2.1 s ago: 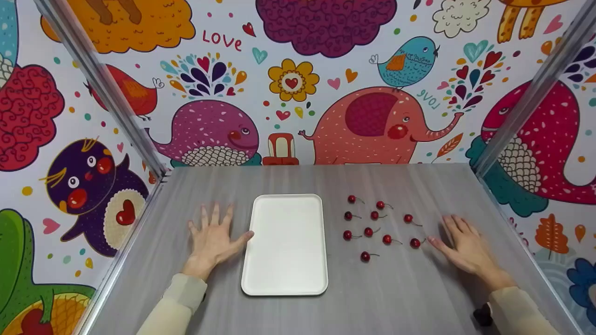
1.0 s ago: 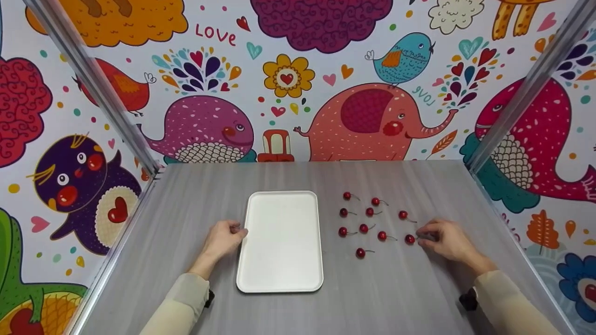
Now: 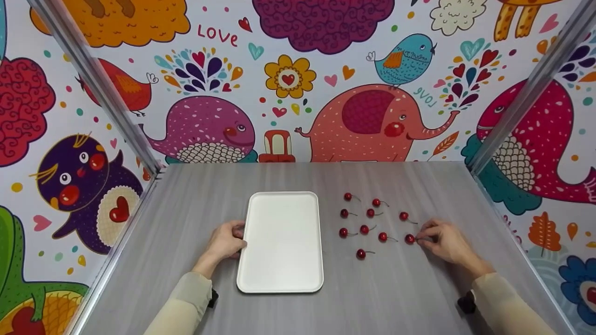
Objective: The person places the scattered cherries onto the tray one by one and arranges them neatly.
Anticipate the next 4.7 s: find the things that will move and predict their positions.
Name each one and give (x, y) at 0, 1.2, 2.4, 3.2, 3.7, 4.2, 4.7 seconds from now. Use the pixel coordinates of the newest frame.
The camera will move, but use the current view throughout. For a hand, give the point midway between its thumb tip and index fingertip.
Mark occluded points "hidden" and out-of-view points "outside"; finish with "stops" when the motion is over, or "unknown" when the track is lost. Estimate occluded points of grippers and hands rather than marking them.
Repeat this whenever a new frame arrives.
red cherry with stem: (410, 239) (407, 233) (388, 217) (348, 206) (329, 201) (306, 198) (286, 199)
right hand: (417, 246) (413, 242) (398, 224) (358, 212) (339, 207) (317, 203) (296, 204)

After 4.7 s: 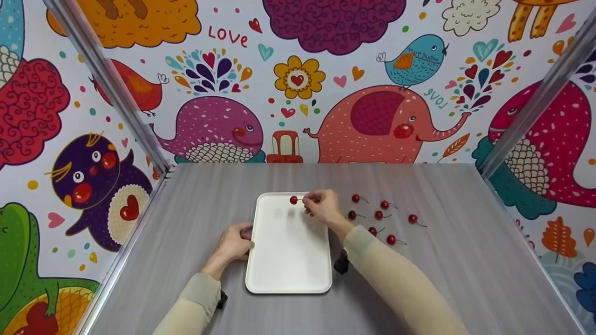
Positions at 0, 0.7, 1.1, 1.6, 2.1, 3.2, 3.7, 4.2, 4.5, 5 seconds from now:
red cherry with stem: (293, 200) (274, 204) (272, 207) stops
right hand: (303, 205) (282, 210) (281, 211) (277, 213) (278, 211) (288, 215) (294, 216) (316, 220) (340, 219) (377, 219)

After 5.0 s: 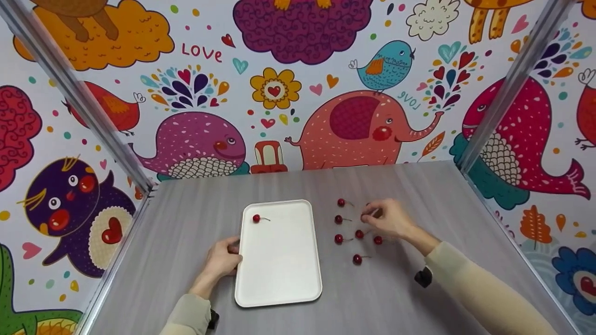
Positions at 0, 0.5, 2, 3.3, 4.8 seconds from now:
red cherry with stem: (397, 218) (397, 218) (397, 218) (397, 218) (340, 213)
right hand: (362, 221) (393, 217) (401, 226) (404, 227) (349, 220)

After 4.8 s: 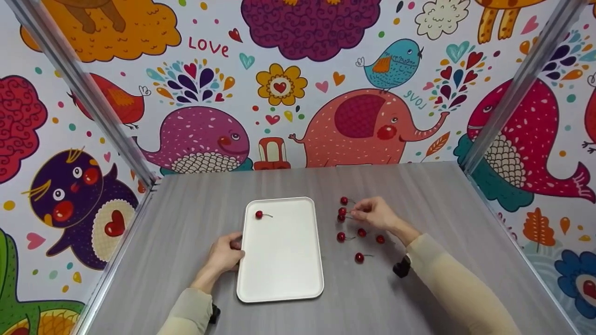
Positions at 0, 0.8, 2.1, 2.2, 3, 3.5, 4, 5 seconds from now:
red cherry with stem: (343, 211) (317, 212) (287, 210) (286, 210) (280, 212) stops
right hand: (351, 218) (326, 218) (294, 216) (293, 216) (287, 218) (285, 217) (284, 218) (288, 213)

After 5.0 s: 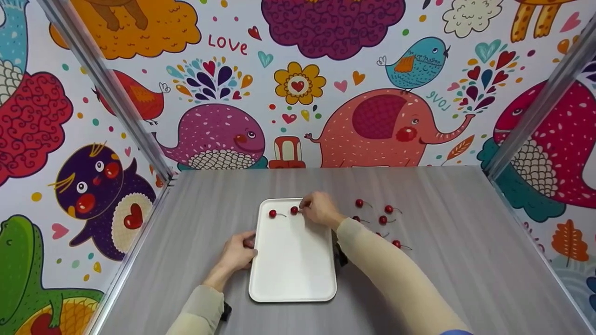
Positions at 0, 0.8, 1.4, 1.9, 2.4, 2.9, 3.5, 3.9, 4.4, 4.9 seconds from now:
red cherry with stem: (389, 209) (389, 209) (389, 209) (389, 209) (389, 209) (388, 209) (388, 209) (390, 206) (384, 202) (370, 198)
right hand: (302, 214) (330, 205) (364, 202) (390, 206) (405, 215) (397, 215) (397, 215) (398, 214) (393, 210) (379, 208)

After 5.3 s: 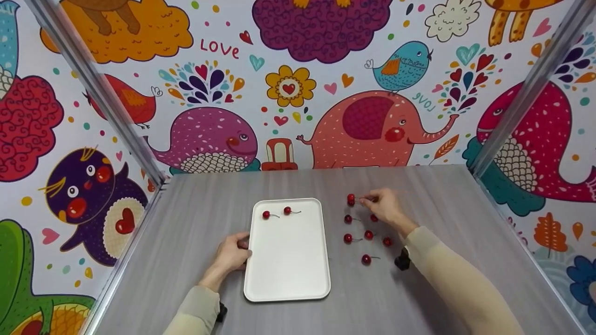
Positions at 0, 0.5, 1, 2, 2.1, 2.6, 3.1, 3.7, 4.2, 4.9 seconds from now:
red cherry with stem: (351, 197) (337, 201) (324, 207) (306, 211) stops
right hand: (360, 205) (345, 209) (332, 214) (313, 214) (313, 214) (314, 216) (315, 216) (320, 213) (340, 211) (375, 219)

